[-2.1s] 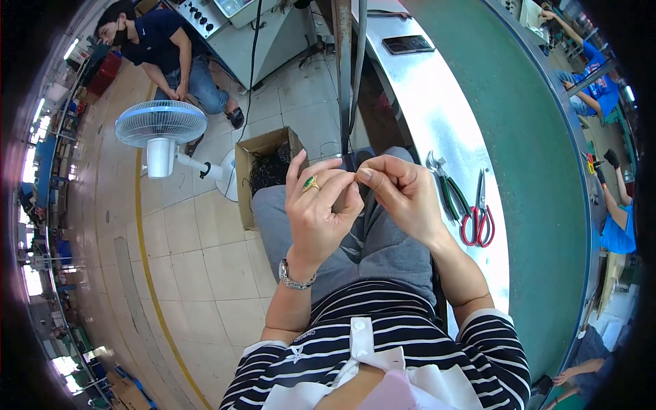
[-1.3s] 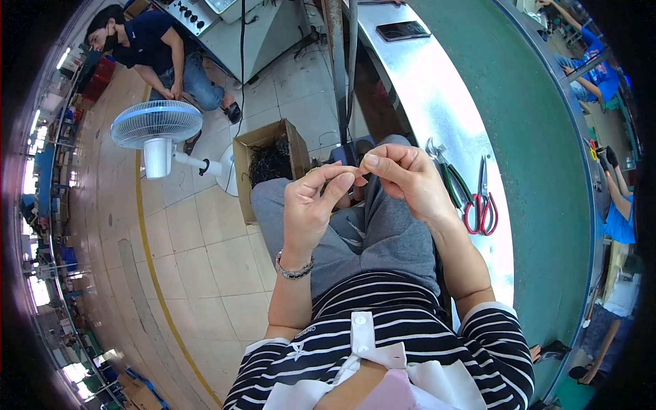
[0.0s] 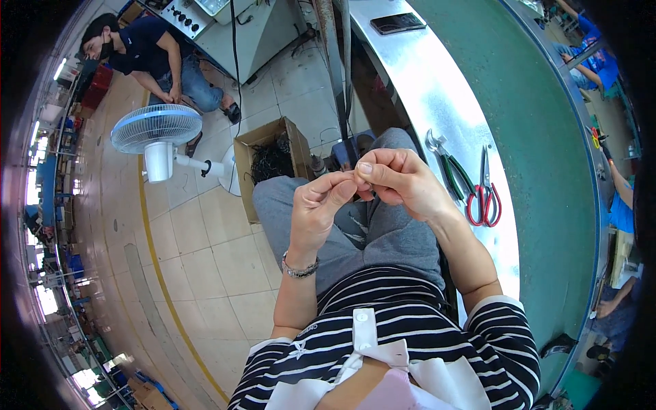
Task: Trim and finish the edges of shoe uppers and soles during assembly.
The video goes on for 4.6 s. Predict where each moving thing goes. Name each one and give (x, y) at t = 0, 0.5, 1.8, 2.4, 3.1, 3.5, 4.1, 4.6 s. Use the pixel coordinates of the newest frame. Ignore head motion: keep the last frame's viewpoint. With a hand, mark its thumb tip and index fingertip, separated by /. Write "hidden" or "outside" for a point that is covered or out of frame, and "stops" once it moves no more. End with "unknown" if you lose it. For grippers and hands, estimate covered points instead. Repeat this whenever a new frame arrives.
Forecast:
left hand: (349, 189)/(361, 178) (351, 187)/(360, 177) (321, 181)/(328, 156) (333, 187)/(344, 168) (333, 186)/(350, 167) (304, 172)/(314, 197) outside unknown
right hand: (365, 163)/(357, 181) (364, 158)/(355, 173) (362, 168)/(339, 154) (351, 169)/(331, 163) (356, 172)/(336, 165) (385, 146)/(380, 162) (391, 147)/(395, 164) (398, 145)/(399, 163)

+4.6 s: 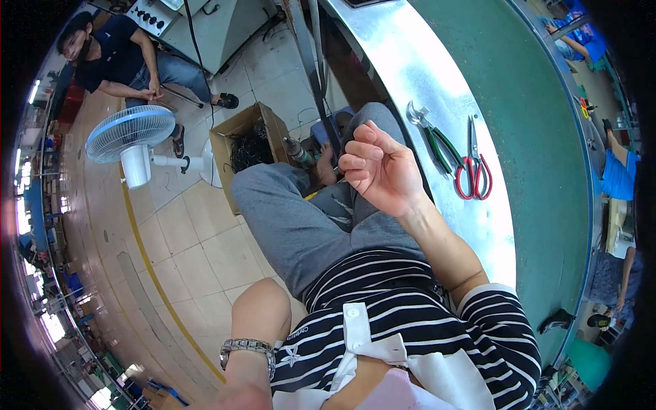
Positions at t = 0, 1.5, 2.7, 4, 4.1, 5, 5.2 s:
right hand: (376, 121)/(378, 140) (336, 179)/(340, 166) (387, 148)/(412, 151) (436, 161)/(450, 146) (442, 169)/(463, 154) (428, 169)/(450, 150) (428, 167)/(450, 151)

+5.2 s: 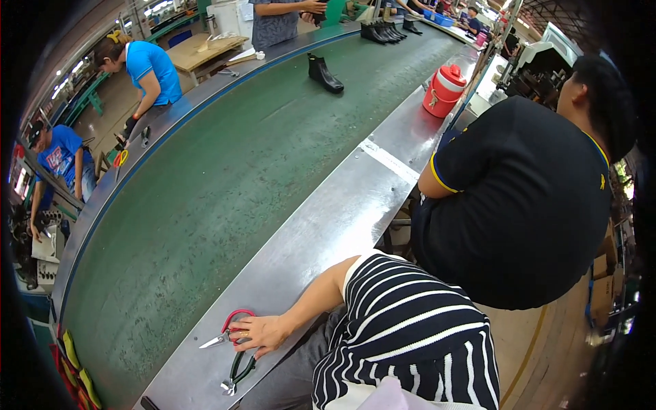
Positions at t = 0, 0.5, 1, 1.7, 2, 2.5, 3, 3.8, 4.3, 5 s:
left hand: (261, 390)/(257, 388) (263, 390)/(256, 387) (275, 401)/(264, 399) (325, 399)/(314, 397) (316, 396)/(310, 394) (314, 392)/(309, 392) (313, 392)/(310, 391) (314, 393)/(311, 392) (314, 393)/(311, 391) (317, 391)/(316, 390)
right hand: (260, 358)/(237, 349) (259, 359)/(237, 350) (259, 361)/(238, 353) (258, 340)/(237, 338) (254, 336)/(234, 335) stops

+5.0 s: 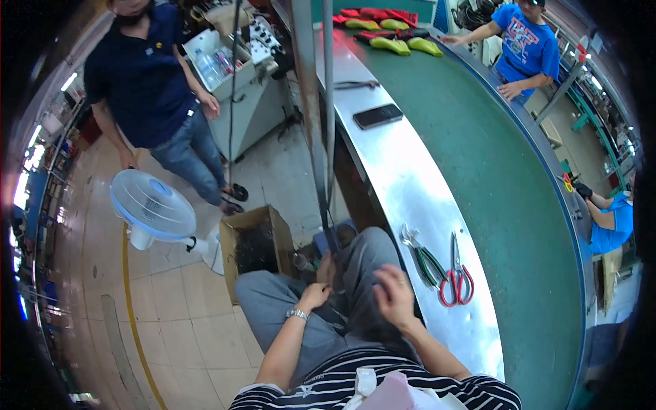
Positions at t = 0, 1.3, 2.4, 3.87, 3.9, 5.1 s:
left hand: (331, 289)/(329, 286) (329, 285)/(325, 284) (326, 281)/(328, 277) stops
right hand: (378, 289)/(380, 274) (329, 288)/(325, 282) (323, 287)/(325, 275) (325, 282)/(325, 276) stops

